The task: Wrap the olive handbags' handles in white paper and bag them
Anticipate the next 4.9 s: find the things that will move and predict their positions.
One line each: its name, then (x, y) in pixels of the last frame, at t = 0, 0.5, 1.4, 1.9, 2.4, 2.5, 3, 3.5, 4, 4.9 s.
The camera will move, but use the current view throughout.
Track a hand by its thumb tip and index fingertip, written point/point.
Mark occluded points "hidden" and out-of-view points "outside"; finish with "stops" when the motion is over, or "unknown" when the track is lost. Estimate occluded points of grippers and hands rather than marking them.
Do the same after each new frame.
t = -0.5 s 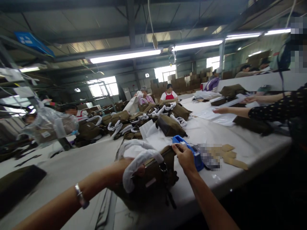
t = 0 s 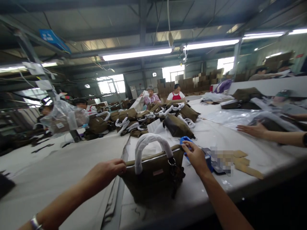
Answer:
olive handbag with white-wrapped handles: (153, 176) (153, 185) (156, 190) (150, 182) (141, 169) (142, 167) (142, 163) (139, 166) (136, 169) (134, 181)
left hand: (119, 170)/(124, 175) (148, 168)/(151, 163) (158, 159)/(152, 171) (128, 141)/(125, 143) (127, 148)/(124, 151) (130, 148)/(129, 151) (125, 152)/(126, 153) unknown
right hand: (184, 144)/(184, 142) (174, 158)/(170, 158) (167, 164)/(164, 152) (184, 155)/(182, 148) (183, 165)/(179, 161) (179, 162)/(177, 158) (172, 159)/(168, 157) (170, 160)/(172, 159) (172, 159)/(172, 153) (149, 169)/(149, 170)

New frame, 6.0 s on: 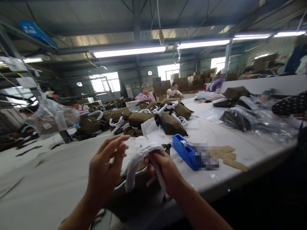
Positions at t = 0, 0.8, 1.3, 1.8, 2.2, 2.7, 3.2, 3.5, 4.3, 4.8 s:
olive handbag with white-wrapped handles: (136, 188) (132, 194) (135, 178) (137, 184) (142, 193) (135, 202) (138, 196) (138, 195) (138, 202) (144, 194)
white serrated hang tag: hidden hidden hidden (128, 141) (130, 145) (121, 150) (122, 149) (131, 147) (129, 149) (166, 169)
right hand: (148, 151)/(144, 161) (154, 151)/(152, 163) (154, 154)/(152, 165) (144, 158)/(145, 168) (156, 158)/(158, 155) (150, 160)/(140, 148) (144, 152)/(144, 153) (144, 148)/(151, 139) (150, 149)/(148, 143) (166, 159)/(157, 153)

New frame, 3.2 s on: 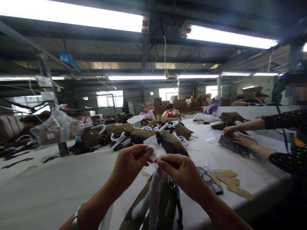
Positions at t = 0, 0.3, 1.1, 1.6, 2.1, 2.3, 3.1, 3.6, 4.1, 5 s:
olive handbag with white-wrapped handles: (153, 204) (153, 203) (155, 206) (154, 207) (151, 202) (153, 188) (145, 187) (143, 183) (142, 181) (141, 184)
white serrated hang tag: (153, 154) (158, 154) (160, 153) (176, 178) (168, 173) (148, 166) (146, 174) stops
left hand: (155, 151)/(154, 155) (154, 157)/(158, 154) (159, 159)/(160, 148) (146, 148)/(148, 145) (158, 160)/(157, 157) (146, 153)/(148, 145) (163, 206)/(158, 193) (159, 190)/(151, 181) (157, 189)/(151, 182) (163, 202)/(163, 188)
right hand: (157, 163)/(156, 165) (158, 160)/(161, 153) (163, 161)/(161, 156) (173, 175)/(165, 168) (168, 165)/(167, 161) (163, 169)/(163, 161) (169, 198)/(164, 190) (186, 188)/(180, 184) (174, 186)/(170, 185) (191, 209)/(187, 217)

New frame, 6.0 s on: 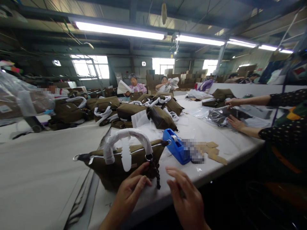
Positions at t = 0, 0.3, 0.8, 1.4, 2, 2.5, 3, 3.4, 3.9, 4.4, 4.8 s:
left hand: (145, 177)/(151, 188) (144, 177)/(150, 180) (151, 171)/(145, 159) (152, 175)/(152, 175) (150, 175)/(150, 174) stops
right hand: (170, 180)/(167, 172) (155, 179)/(151, 178) (159, 172)/(155, 173) (160, 172)/(158, 175) (161, 171)/(159, 174) (163, 173)/(160, 175) (172, 163)/(169, 163) (168, 163)/(165, 163) (165, 163)/(162, 163) stops

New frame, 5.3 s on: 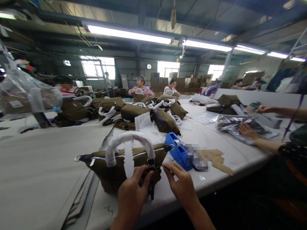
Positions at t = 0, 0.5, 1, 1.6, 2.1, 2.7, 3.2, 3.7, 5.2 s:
left hand: (148, 172)/(148, 168) (148, 173)/(149, 169) (146, 174)/(148, 170) (143, 168)/(146, 166) (145, 168)/(146, 167) (143, 166)/(140, 167) (156, 177)/(157, 176) (155, 177)/(155, 170) (150, 187)/(147, 175)
right hand: (166, 170)/(161, 167) (157, 168)/(154, 168) (156, 171)/(153, 171) (154, 167)/(151, 166) (157, 167)/(153, 165) (167, 173)/(166, 170) (165, 175)/(162, 170) (160, 177)/(160, 177) (156, 183)/(158, 175)

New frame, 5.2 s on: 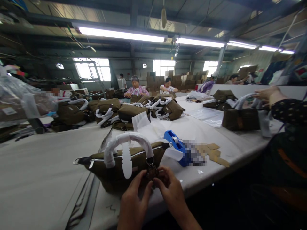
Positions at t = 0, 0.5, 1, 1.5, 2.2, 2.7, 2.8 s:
olive handbag with white-wrapped handles: (122, 167) (123, 170) (123, 168) (123, 169) (126, 170) (124, 172) (123, 174)
white wrapping paper sheet: (174, 153) (174, 153) (171, 154) (175, 179) (151, 210) (162, 207) (164, 207)
left hand: (149, 183)/(146, 172) (151, 177)/(148, 172) (149, 173)/(147, 170) (145, 170)/(148, 172) (144, 174)/(150, 180) (140, 173)/(144, 178) (144, 174)/(147, 177)
right hand: (155, 179)/(156, 171) (156, 182)/(153, 172) (170, 153)/(168, 146) (188, 192)/(179, 180) (166, 225)/(158, 202) unknown

